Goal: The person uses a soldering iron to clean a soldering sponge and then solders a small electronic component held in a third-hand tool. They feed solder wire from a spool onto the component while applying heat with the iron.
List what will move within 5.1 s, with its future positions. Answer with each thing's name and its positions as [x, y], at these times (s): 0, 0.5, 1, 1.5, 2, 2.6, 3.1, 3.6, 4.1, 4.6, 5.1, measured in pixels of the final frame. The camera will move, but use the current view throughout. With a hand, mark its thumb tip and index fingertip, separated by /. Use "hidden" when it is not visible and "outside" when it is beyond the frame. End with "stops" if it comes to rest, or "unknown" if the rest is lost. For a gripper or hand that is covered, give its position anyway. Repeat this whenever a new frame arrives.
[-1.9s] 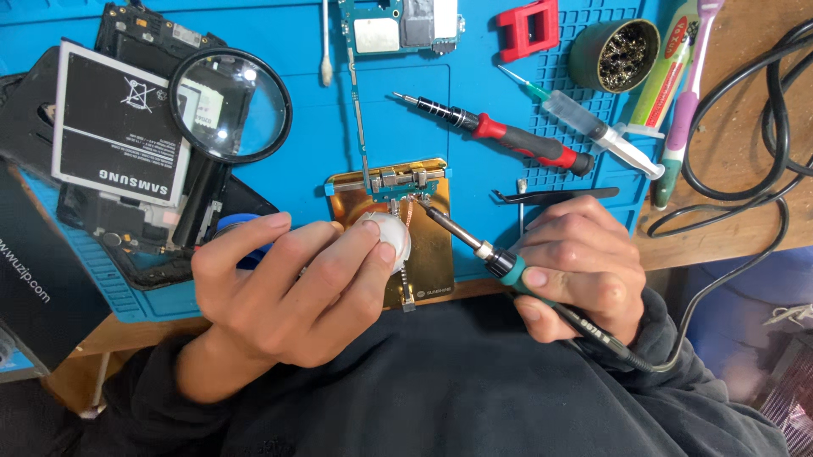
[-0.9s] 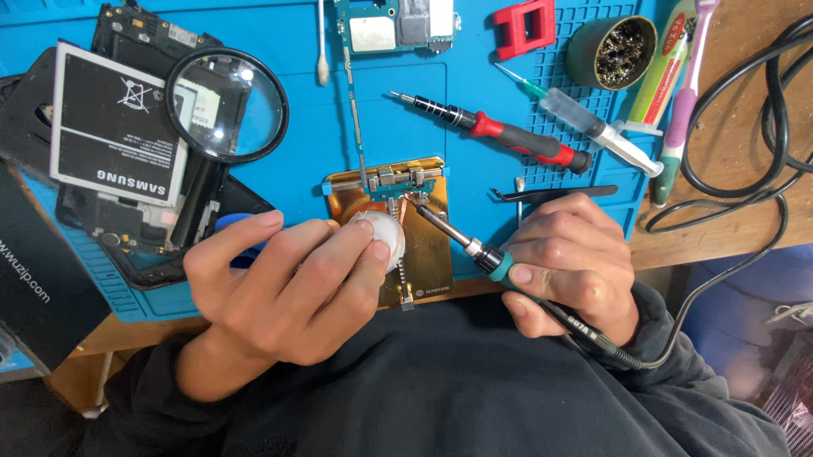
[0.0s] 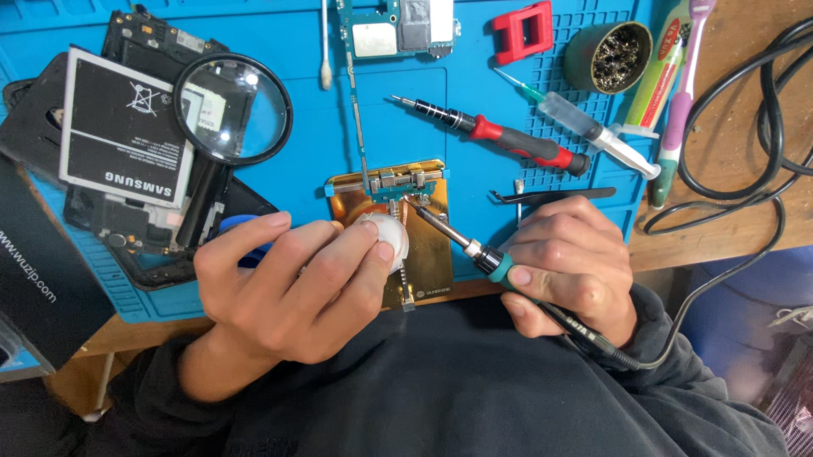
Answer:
white desoldering wick spool: [379, 241] [376, 252] [377, 261] [377, 265] [379, 263] [381, 273] [383, 267] stops
left hand: [382, 248]/[384, 250] [391, 252]/[379, 265] [388, 249]/[377, 270] [391, 246]/[380, 270] [388, 245]/[384, 269] [389, 257]/[394, 269] [396, 249]/[398, 265] [394, 254]/[401, 262] [394, 247]/[399, 257] stops

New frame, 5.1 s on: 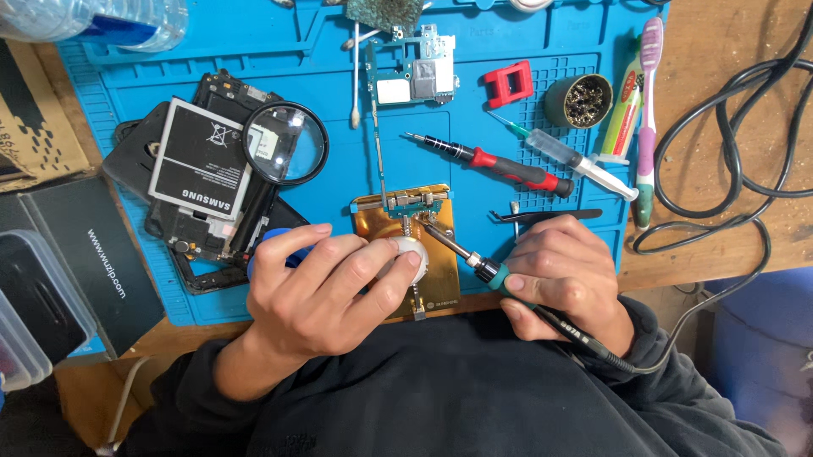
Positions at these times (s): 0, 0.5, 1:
soldering iron with teal and black handle: [492, 273] [494, 270] [562, 242]
white desoldering wick spool: [401, 259] [402, 259] [408, 301]
left hand: [413, 246]/[414, 254] [410, 246]/[414, 253] [396, 282]/[411, 304]
right hand: [506, 302]/[516, 284] [508, 299]/[520, 281] [583, 303]/[579, 258]

